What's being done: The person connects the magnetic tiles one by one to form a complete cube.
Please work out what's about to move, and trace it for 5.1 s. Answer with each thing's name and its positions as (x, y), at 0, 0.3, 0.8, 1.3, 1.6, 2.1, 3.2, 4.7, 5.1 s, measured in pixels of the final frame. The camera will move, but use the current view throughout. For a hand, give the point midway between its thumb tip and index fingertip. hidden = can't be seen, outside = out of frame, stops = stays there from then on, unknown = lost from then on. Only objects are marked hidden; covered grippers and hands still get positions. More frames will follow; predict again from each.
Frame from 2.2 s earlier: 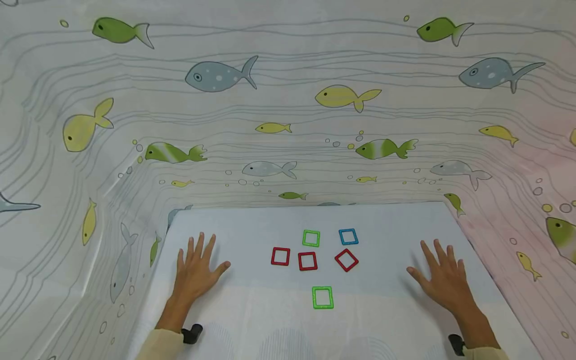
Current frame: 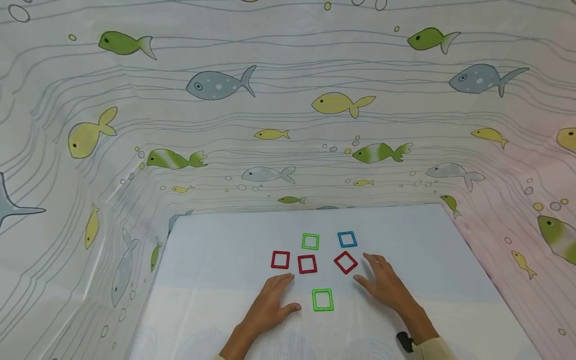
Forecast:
left hand: (292, 293) (303, 299) (311, 303) stops
right hand: (355, 267) (348, 265) (342, 263) (341, 262) (340, 263) (340, 265) (350, 264) (342, 262) (346, 266)

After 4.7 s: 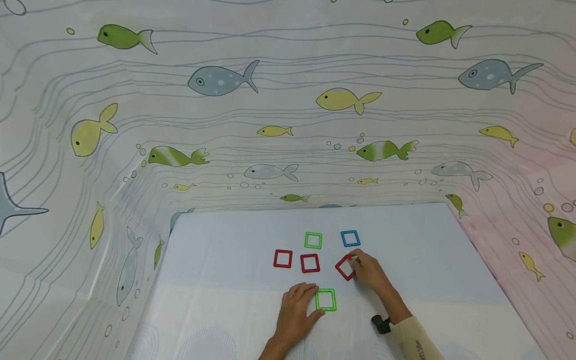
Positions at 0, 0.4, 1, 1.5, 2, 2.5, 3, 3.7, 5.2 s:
red square magnetic tile: (347, 267) (349, 269) (345, 270) (334, 278) (327, 283) stops
right hand: (345, 262) (350, 265) (348, 273) (337, 283) (330, 288) (329, 290) (329, 291) (322, 293) (321, 292)

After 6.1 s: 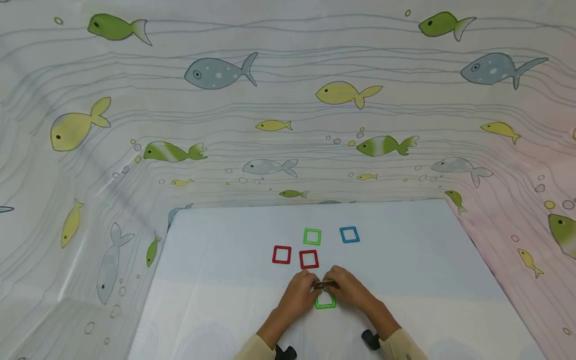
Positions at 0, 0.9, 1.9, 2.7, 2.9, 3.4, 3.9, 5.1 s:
red square magnetic tile: (309, 259) (309, 259) (307, 257) (317, 255) (320, 256) (336, 256) (346, 272) (337, 284)
right hand: (320, 289) (328, 274) (304, 258) (310, 258) (317, 257) (334, 257) (346, 274) (337, 290)

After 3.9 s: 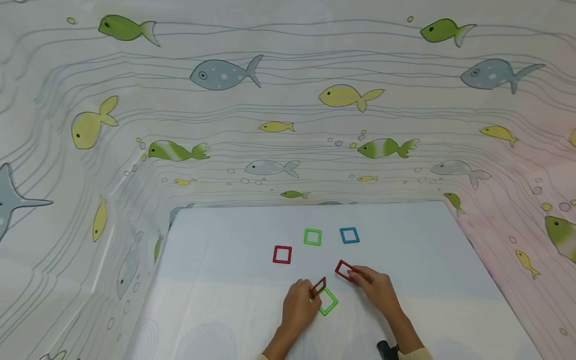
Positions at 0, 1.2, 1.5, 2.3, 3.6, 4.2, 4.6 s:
red square magnetic tile: (347, 272) (338, 284) (336, 286) (334, 288) (333, 289) (331, 287) (327, 289)
right hand: (346, 274) (337, 290) (335, 294) (333, 297) (330, 296) (328, 296) (324, 296)

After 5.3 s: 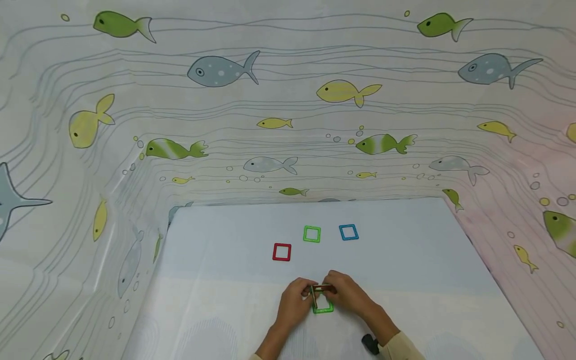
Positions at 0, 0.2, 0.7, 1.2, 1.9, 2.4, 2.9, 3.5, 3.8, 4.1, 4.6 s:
red square magnetic tile: (282, 252) (282, 252) (282, 252) (282, 252) (282, 252) (281, 251) (283, 251) (287, 247) (296, 238) (308, 239) (333, 247)
right hand: (318, 294) (317, 294) (327, 285) (313, 268) (290, 254) (277, 255) (280, 254) (284, 251) (293, 244) (306, 246) (331, 257)

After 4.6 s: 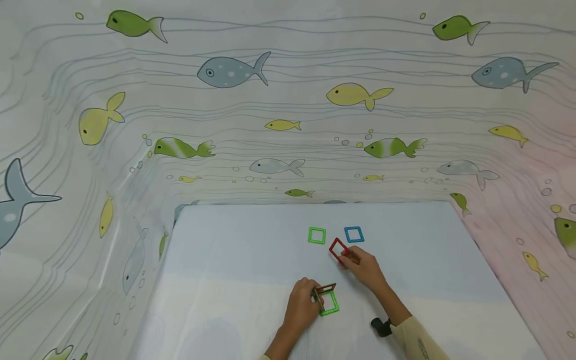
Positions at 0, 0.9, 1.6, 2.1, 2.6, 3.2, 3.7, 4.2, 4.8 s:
red square magnetic tile: (319, 299) (319, 299) (320, 299) (321, 299) (320, 299) (321, 303) (324, 306) (328, 308) (329, 308)
red square magnetic tile: (339, 250) (349, 283) (342, 289) (339, 292) (339, 292) (339, 291) (334, 289) stops
right hand: (337, 261) (346, 294) (337, 303) (336, 306) (334, 304) (331, 299) (329, 295) stops

